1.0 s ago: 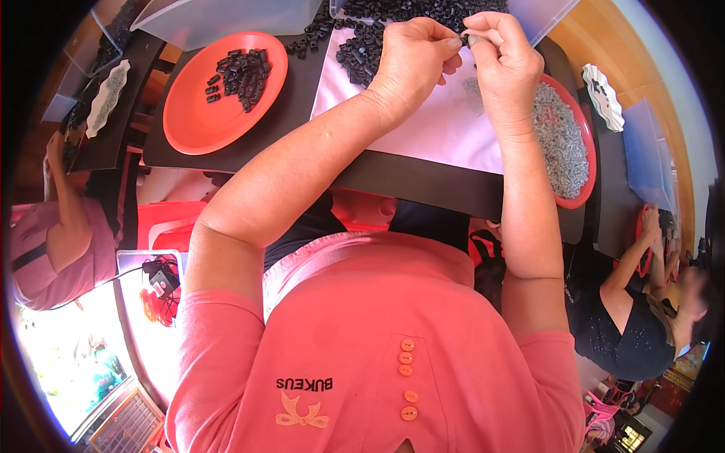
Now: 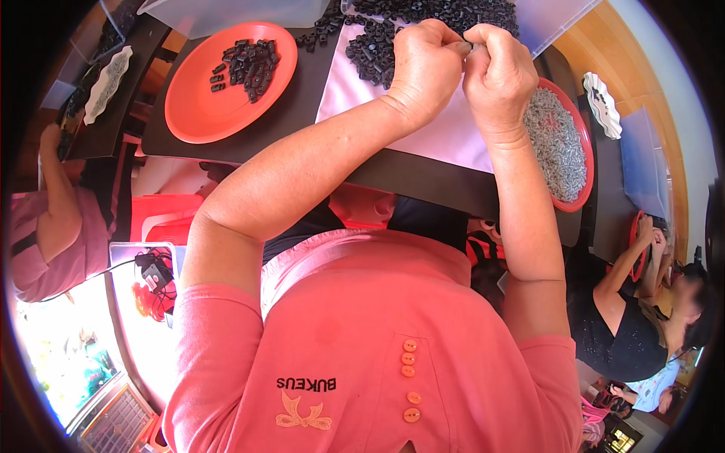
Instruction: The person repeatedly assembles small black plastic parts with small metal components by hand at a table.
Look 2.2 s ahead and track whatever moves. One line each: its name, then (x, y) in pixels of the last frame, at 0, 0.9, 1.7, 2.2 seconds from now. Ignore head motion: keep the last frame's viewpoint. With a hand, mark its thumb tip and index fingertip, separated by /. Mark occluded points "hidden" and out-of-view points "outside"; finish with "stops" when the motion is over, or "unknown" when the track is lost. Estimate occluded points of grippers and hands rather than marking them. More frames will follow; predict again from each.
right hand: (484, 45)/(473, 34) (483, 40)/(490, 24) (482, 43)/(469, 31) (463, 46)/(458, 24)

